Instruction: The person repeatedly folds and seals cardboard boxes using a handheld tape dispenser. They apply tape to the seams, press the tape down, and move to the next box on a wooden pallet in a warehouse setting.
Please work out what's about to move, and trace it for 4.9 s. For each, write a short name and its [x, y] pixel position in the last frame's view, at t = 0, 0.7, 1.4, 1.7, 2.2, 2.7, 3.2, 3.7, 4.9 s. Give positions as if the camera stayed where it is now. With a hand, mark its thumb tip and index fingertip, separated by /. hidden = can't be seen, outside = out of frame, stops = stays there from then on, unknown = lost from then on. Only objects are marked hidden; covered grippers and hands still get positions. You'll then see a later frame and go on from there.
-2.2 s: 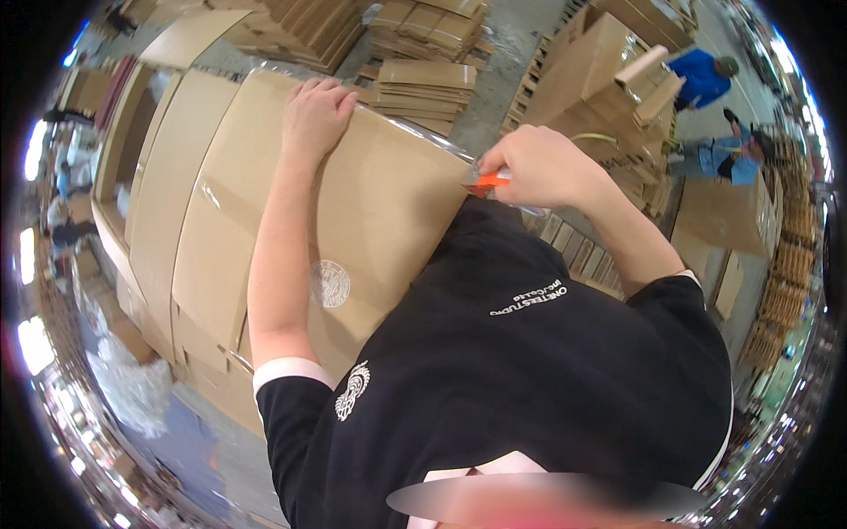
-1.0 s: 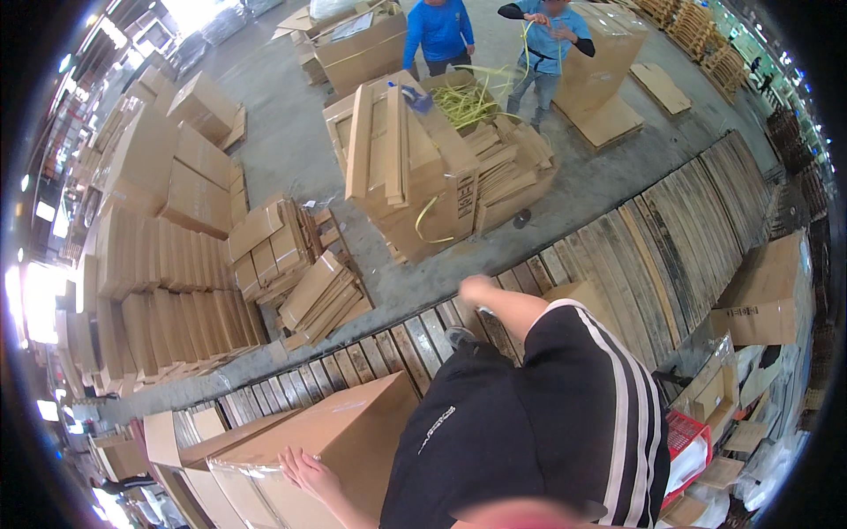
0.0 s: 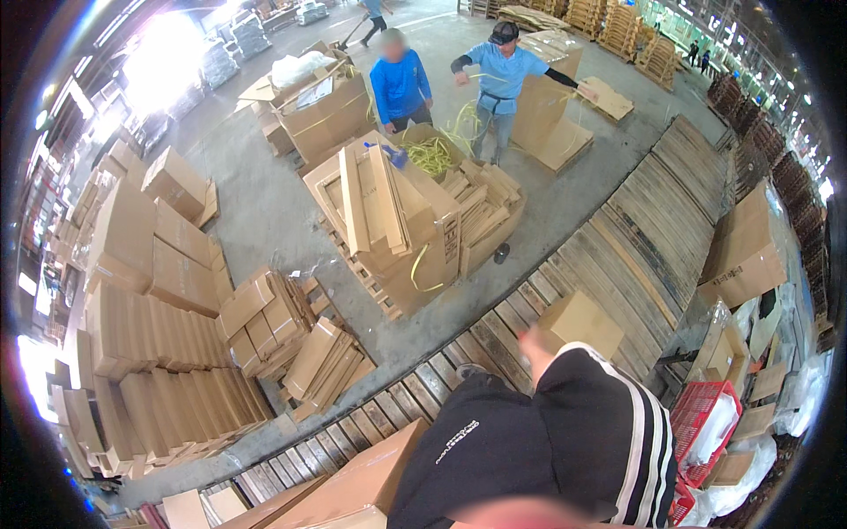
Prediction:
orange tape dispenser: [527, 357] [537, 367] [544, 339] [528, 337] [346, 465] [326, 520] outside stops
left hand: [272, 504]/[256, 514] [258, 514]/[249, 525] [338, 515]/[323, 519] [379, 504]/[365, 500] outside outside outside outside outside
right hand: [518, 332]/[529, 329] [532, 350]/[544, 346] [532, 332]/[539, 321] [512, 334]/[524, 326] [358, 464]/[346, 441] [344, 523]/[329, 515] outside outside outside

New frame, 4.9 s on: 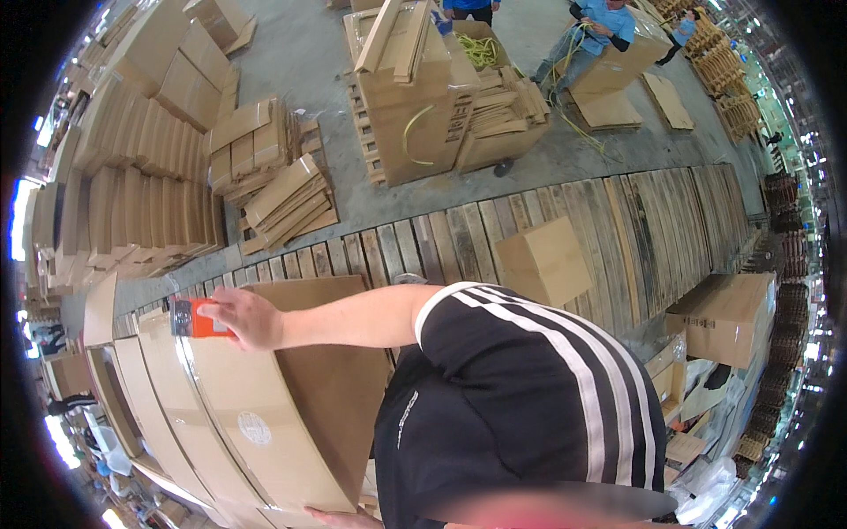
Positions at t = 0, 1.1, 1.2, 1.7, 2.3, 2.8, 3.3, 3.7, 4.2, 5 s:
orange tape dispenser: [201, 319] outside outside [321, 528] outside [256, 517] [244, 483] [170, 428] [326, 513] [389, 521]
left hand: [313, 506]/[310, 499] [353, 467]/[356, 460] [352, 467]/[354, 461] [350, 462]/[324, 489] [273, 488]/[286, 499] [269, 480]/[290, 500] [271, 480]/[252, 481] [265, 461]/[240, 464] [268, 495]/[294, 478] [246, 504]/[248, 503]
right hand: [225, 332]/[202, 312] outside outside outside outside [262, 522]/[263, 518] [238, 481]/[239, 477] [158, 440]/[151, 431] [344, 509]/[329, 521] [411, 517]/[397, 528]

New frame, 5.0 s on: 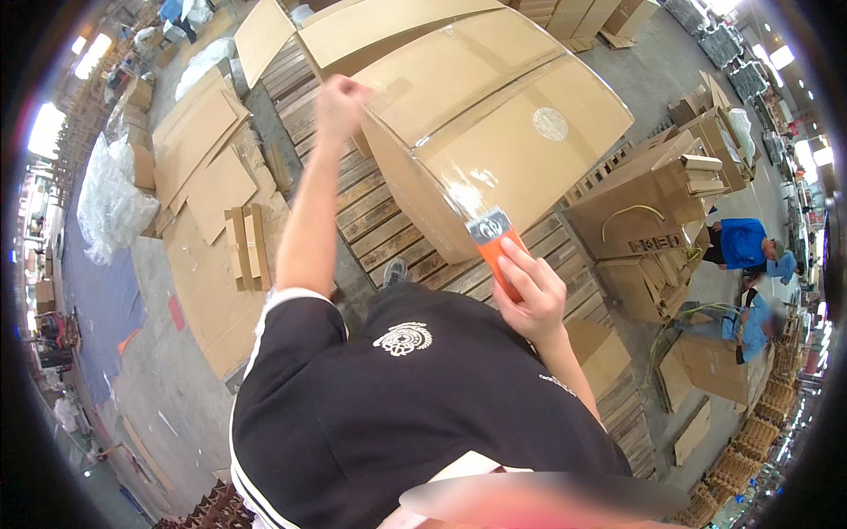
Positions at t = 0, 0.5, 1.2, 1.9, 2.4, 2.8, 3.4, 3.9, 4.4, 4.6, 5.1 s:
orange tape dispenser: [500, 249] [487, 240] [487, 255] [522, 295] [513, 355] [507, 383] [502, 404] [517, 395] [520, 399] [522, 401] [557, 394]
left hand: [370, 86]/[363, 90] [348, 84]/[341, 92] [367, 70]/[332, 65] [360, 68]/[329, 60] [347, 70]/[353, 68] [358, 84]/[332, 88] [463, 184]/[409, 169] [501, 218]/[479, 178] [530, 152]/[498, 108] [527, 106]/[492, 72] [543, 67]/[519, 40]
right hand: [499, 276]/[504, 259] [488, 268]/[491, 246] [495, 289]/[495, 266] [526, 327]/[522, 310] [514, 345]/[515, 345] [492, 396]/[488, 396] [503, 397]/[503, 396] [520, 388]/[518, 388] [524, 405]/[521, 405] [526, 396]/[526, 392] [558, 384]/[556, 383]

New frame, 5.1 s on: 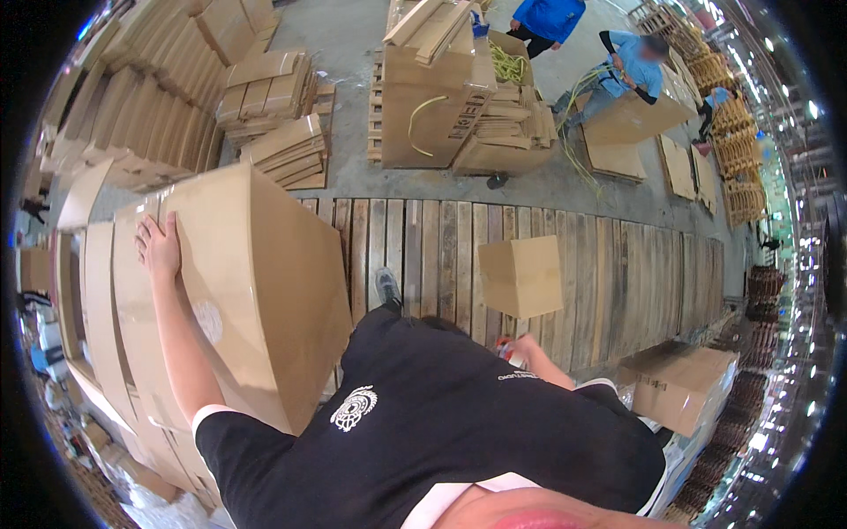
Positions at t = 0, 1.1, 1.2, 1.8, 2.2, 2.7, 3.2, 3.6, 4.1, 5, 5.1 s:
orange tape dispenser: [511, 352] [528, 207] [529, 199] [506, 96] [442, 136] [186, 337] [165, 264] [237, 260] [322, 295] [341, 149] [386, 150]
taped cardboard box with round logo: [232, 298] [232, 298] [232, 298] [232, 298] [232, 298] [232, 298] [232, 298] [269, 294] [315, 286] [353, 272] [360, 281]
bundle of cardboard edge strips: [443, 33] [447, 31] [447, 31] [472, 110] [392, 178] [222, 421] [172, 320] [216, 317] [262, 327] [323, 205] [355, 193]
left hand: [171, 215]/[144, 217] [424, 78]/[403, 67] [426, 78]/[406, 71] [478, 179]/[461, 173] [459, 281]/[420, 260] [347, 440]/[319, 415] [229, 459]/[213, 451] [167, 391]/[161, 384] [143, 308]/[147, 307] [228, 377]/[227, 373] [245, 393]/[242, 382]
right hand: [502, 345]/[502, 343] [530, 211]/[525, 208] [531, 201]/[524, 199] [492, 93]/[475, 90] [414, 140]/[387, 138] [177, 358]/[168, 368] [156, 271]/[152, 273] [210, 268]/[208, 256] [306, 277]/[305, 270] [315, 163]/[310, 133] [355, 164]/[339, 140]

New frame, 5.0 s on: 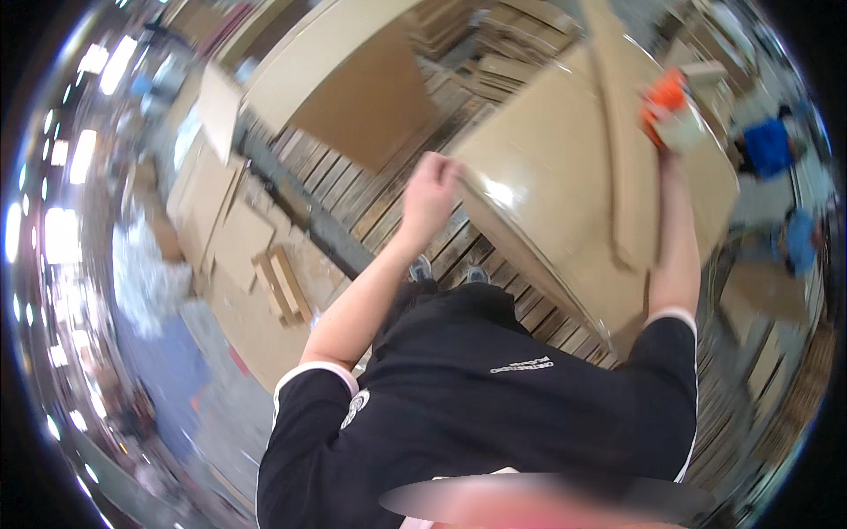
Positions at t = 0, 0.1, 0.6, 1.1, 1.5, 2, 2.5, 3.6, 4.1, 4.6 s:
orange tape dispenser: [672, 112] [701, 138] [685, 117] [632, 59] outside [298, 9] outside outside outside outside
taped cardboard box with round logo: [582, 198] [584, 209] outside stops
bundle of cardboard edge strips: [625, 132] [652, 144] [644, 120] [588, 45] outside [304, 15] [299, 12] [289, 20] stops
cardboard edge strip: hidden hidden hidden hidden hidden hidden hidden [241, 26] [229, 74] [223, 52]
open cardboard box containing a chair: [324, 73] [324, 73] [324, 73] [311, 49] [307, 51] stops
left hand: [457, 165]/[449, 164] [464, 189]/[463, 181] [309, 90]/[317, 85] [325, 94]/[347, 89] [322, 103]/[339, 100] [306, 80]/[319, 86] [295, 7]/[306, 10] [256, 41]/[236, 53] [246, 86]/[223, 94] [240, 74]/[216, 83]
right hand: [653, 103]/[657, 85] [679, 128]/[674, 107] [652, 79]/[633, 61] [566, 11]/[574, 3] outside [294, 13]/[292, 16] outside outside stops

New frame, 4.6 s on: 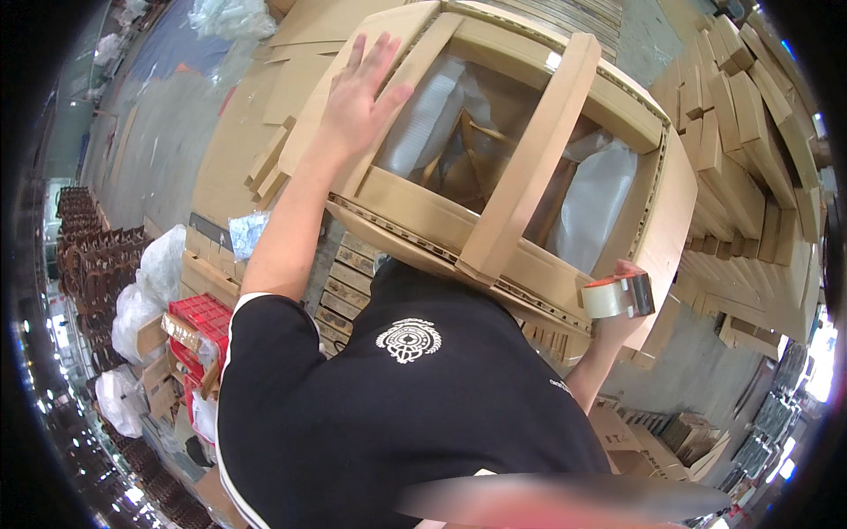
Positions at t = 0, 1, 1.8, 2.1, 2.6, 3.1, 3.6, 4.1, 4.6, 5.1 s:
orange tape dispenser: [617, 296] [636, 308] [637, 309] [636, 306] [636, 310] [636, 311] [637, 310] [636, 313] [653, 325] [598, 254]
bundle of cardboard edge strips: [533, 156] [533, 156] [565, 173] [545, 163] stops
cardboard edge strip: hidden hidden hidden [615, 245] [620, 240] [612, 226] [615, 222] [616, 225] [612, 218] [620, 222]
left hand: [411, 102]/[390, 55] [508, 65]/[499, 50] [580, 198]/[552, 146] [618, 244]/[603, 205] [629, 237]/[611, 196] [622, 225]/[603, 184] [632, 218]/[614, 180] [632, 223]/[615, 191] [566, 276]/[567, 236] [521, 300]/[535, 269]
right hand: [614, 278]/[621, 269] [634, 288]/[642, 280] [632, 302]/[631, 287] [631, 303]/[629, 284] [630, 304]/[630, 289] [630, 306]/[630, 289] [629, 305]/[630, 290] [629, 305]/[632, 291] [648, 314]/[653, 296] [602, 236]/[599, 221]

